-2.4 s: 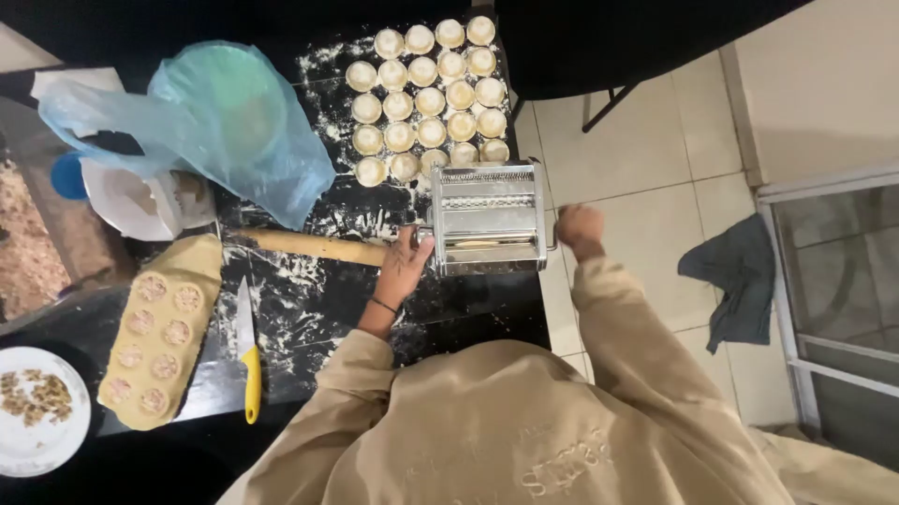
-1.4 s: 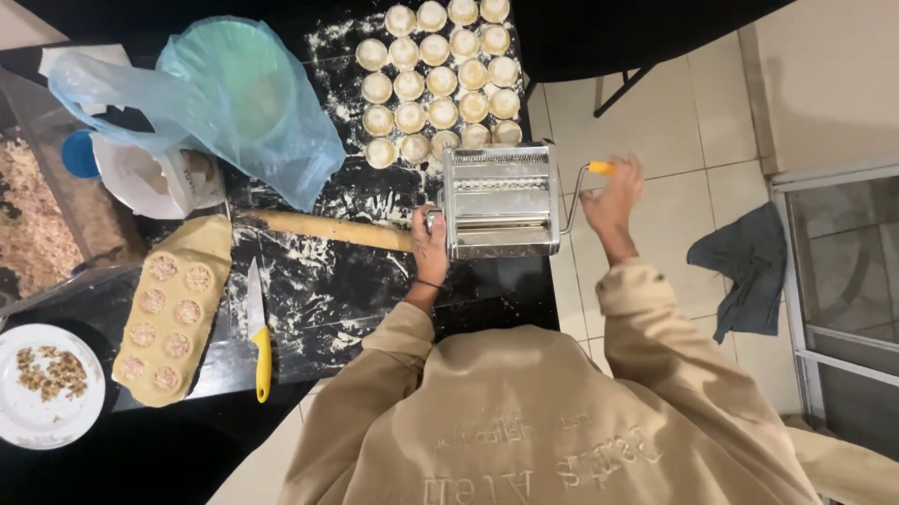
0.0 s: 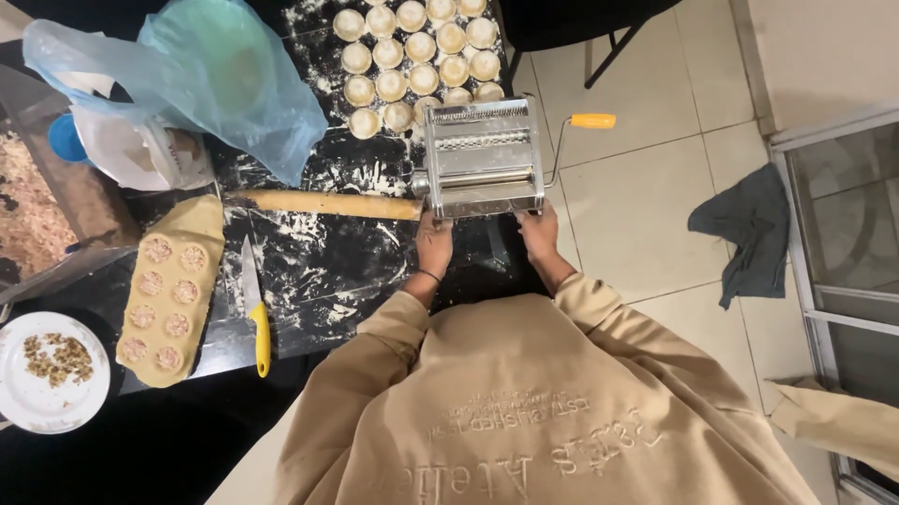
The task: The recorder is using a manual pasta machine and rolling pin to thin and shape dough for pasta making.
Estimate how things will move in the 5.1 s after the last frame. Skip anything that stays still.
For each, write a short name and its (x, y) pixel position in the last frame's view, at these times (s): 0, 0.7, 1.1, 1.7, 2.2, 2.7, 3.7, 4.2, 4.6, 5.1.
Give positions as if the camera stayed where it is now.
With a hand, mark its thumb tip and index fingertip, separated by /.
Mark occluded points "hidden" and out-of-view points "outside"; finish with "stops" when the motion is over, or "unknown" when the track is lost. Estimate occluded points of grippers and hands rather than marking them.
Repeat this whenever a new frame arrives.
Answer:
flat yellow dough sheet: hidden hidden hidden (472, 217) (479, 211) (478, 211) (491, 224) (509, 227) (487, 230) (422, 246)
left hand: (448, 218)/(442, 210) (452, 213)/(449, 206) (455, 210)/(456, 207) (464, 232)/(452, 231) (472, 226)/(465, 206) (464, 224)/(467, 207) (501, 242)/(493, 199) (503, 236)/(518, 218) (470, 218)/(498, 201) (369, 246)/(391, 224)
right hand: (518, 209)/(526, 199) (513, 207)/(517, 201) (513, 213)/(520, 207) (501, 238)/(505, 234) (505, 243)/(510, 238) (494, 238)/(497, 236) (501, 224)/(501, 238) (539, 207)/(524, 222) (556, 199)/(531, 202) (485, 223)/(470, 220)

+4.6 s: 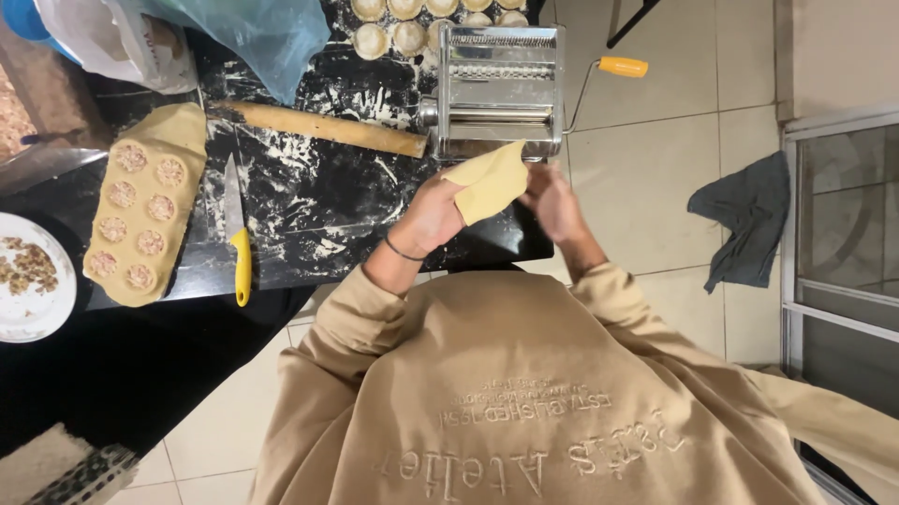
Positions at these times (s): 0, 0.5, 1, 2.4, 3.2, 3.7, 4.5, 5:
flat yellow dough sheet: (487, 182) (415, 198) (408, 218) (411, 216) (422, 212) (414, 214) (412, 216) (416, 225)
left hand: (470, 169)/(501, 155) (355, 193)/(381, 171) (335, 226)/(348, 218) (464, 224)/(462, 191) (407, 230)/(379, 198) (408, 232)/(380, 198) (347, 238)/(340, 229) (353, 240)/(348, 232)
right hand: (561, 161)/(532, 163) (482, 181)/(465, 178) (471, 189)/(466, 196) (477, 220)/(480, 198) (491, 197)/(496, 176) (445, 239)/(438, 185) (392, 209)/(386, 175) (397, 216)/(406, 204)

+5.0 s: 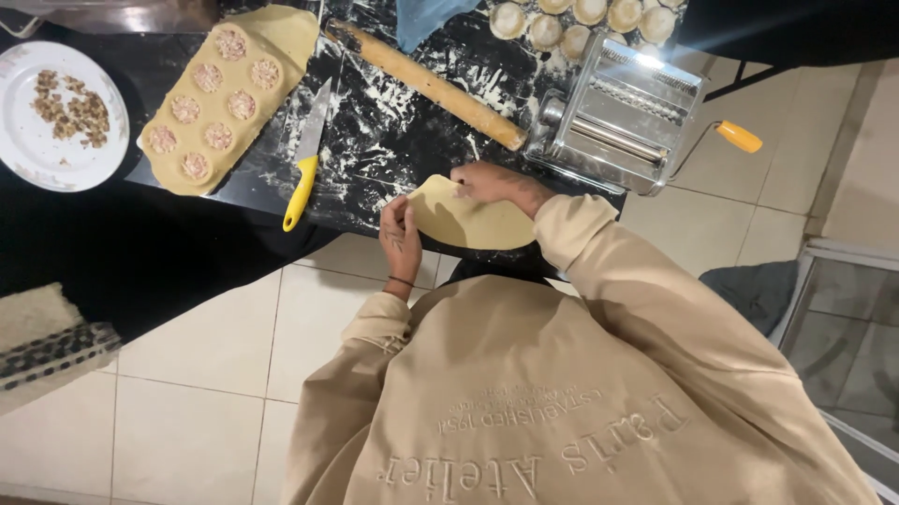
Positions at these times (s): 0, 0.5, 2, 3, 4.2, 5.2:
pasta machine crank with yellow grip: (739, 136) (739, 136) (739, 136) (739, 136) (661, 158) (709, 210)
flat yellow dough sheet: (471, 215) (499, 216) (593, 158) (618, 113) (619, 107) (601, 100)
left hand: (410, 209)/(406, 200) (423, 182)/(447, 174) (608, 109)/(617, 143) (620, 45)/(655, 77) (611, 43)/(643, 83) (590, 31)/(624, 73)
right hand: (452, 200)/(462, 191) (508, 202)/(510, 210) (604, 159)/(582, 155) (717, 70)/(690, 66) (642, 181)/(667, 146) (715, 194)/(715, 208)

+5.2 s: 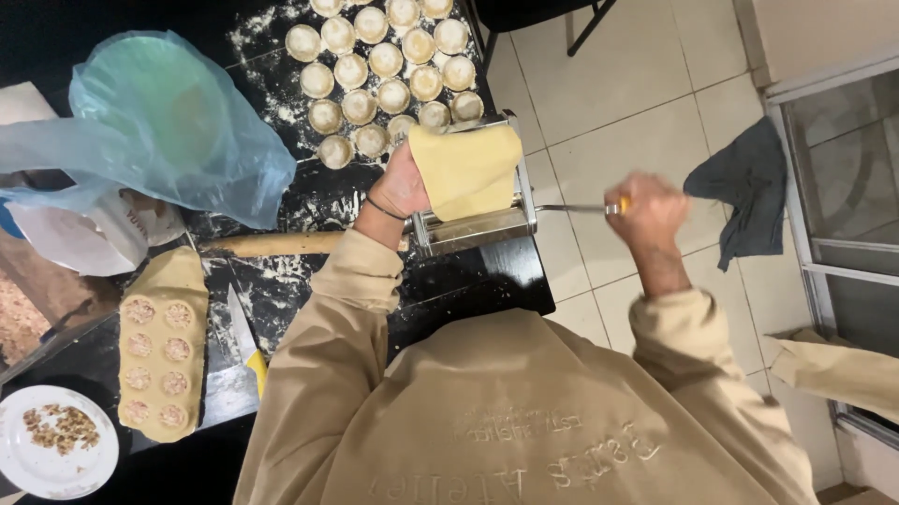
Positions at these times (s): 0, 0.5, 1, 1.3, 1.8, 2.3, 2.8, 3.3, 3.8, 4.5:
pasta machine crank with yellow grip: (621, 206) (560, 190) (617, 272) (623, 191) (560, 172) (596, 278) (614, 172) (559, 203) (615, 258) (558, 156)
left hand: (422, 124)/(474, 136) (430, 128)/(473, 139) (440, 134)/(475, 140) (437, 139)/(471, 142) (430, 128)/(467, 135) (428, 127)/(463, 131) (410, 112)/(470, 136) (435, 126)/(474, 137) (440, 122)/(477, 138) (444, 140)/(475, 150)
right hand: (622, 183)/(626, 199) (562, 183)/(560, 183) (611, 265)/(616, 268) (626, 176)/(633, 184) (565, 162)/(561, 164) (593, 274)/(598, 273) (612, 159)/(621, 166) (560, 196)/(561, 195) (607, 248)/(614, 252) (564, 143)/(562, 146)

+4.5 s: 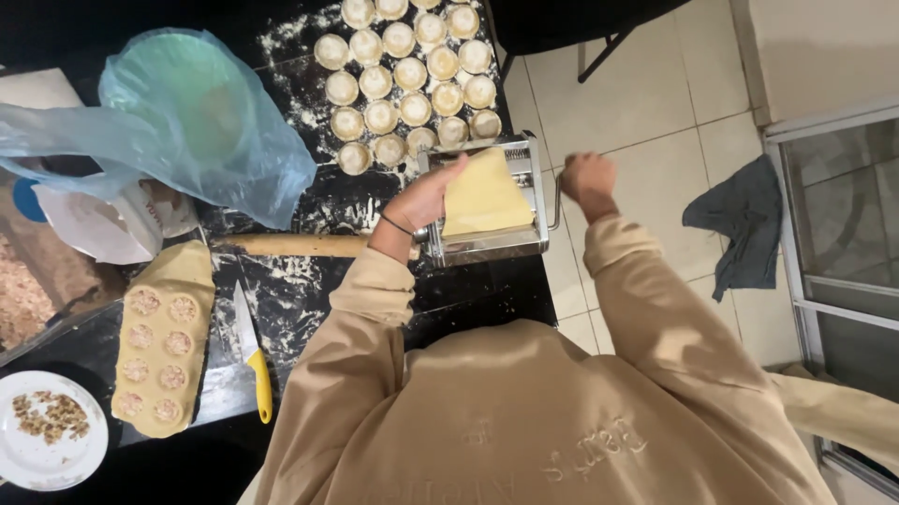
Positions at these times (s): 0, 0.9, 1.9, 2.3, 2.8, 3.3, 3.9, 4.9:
pasta machine crank with yellow grip: (566, 178) (630, 249) (570, 228) (613, 284) (604, 148) (567, 213) (608, 279) (563, 203)
left hand: (462, 157)/(490, 168) (480, 166)/(467, 173) (460, 205)/(444, 159) (454, 197)/(439, 162) (450, 197)/(439, 168) (452, 198)/(444, 174) (462, 195)/(449, 165) (470, 204)/(463, 173)
right hand: (572, 166)/(570, 169) (622, 237)/(631, 244) (572, 228)/(571, 231) (608, 278)/(617, 282) (607, 136)/(614, 140) (570, 205)/(570, 206) (600, 278)/(610, 278) (567, 191)/(566, 192)

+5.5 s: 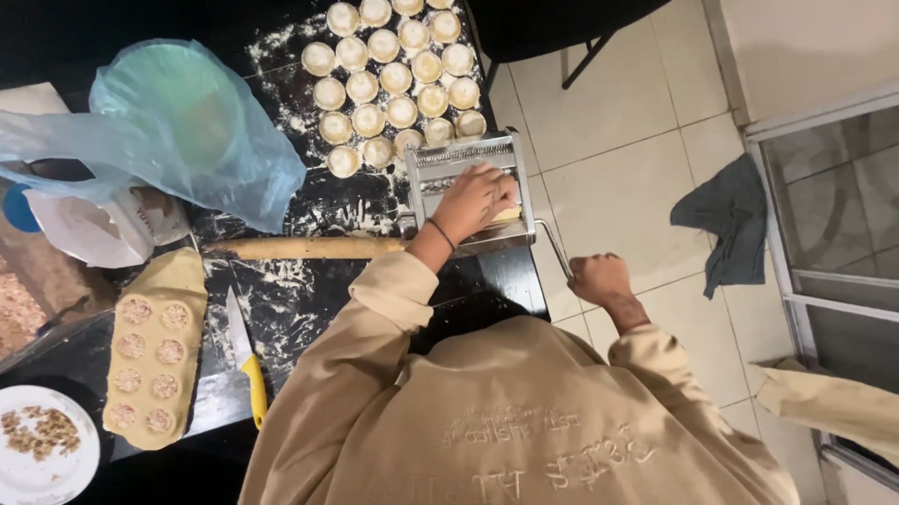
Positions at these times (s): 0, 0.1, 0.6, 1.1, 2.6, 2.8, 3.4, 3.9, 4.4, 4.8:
pasta machine crank with yellow grip: (576, 279) (583, 285) (610, 214) (580, 137) (598, 148) (566, 150) (619, 256) (587, 118) (557, 187) (566, 246)
flat yellow dough sheet: (506, 213) (508, 214) (476, 214) stops
left hand: (516, 205)/(503, 197) (521, 205)/(508, 196) (455, 209)/(444, 184) (465, 218)/(453, 214) (439, 233)/(425, 210) (461, 255)/(435, 211) (454, 240)/(432, 216) (459, 255)/(422, 236) (445, 251)/(430, 232) (464, 251)/(461, 252)
right hand: (574, 280)/(580, 278) (580, 286)/(586, 283) (608, 199)/(617, 205) (580, 133)/(585, 132) (603, 135)/(608, 136) (575, 129)/(583, 131) (601, 263)/(612, 257) (590, 111)/(589, 110) (556, 179)/(562, 177) (568, 241)/(569, 239)

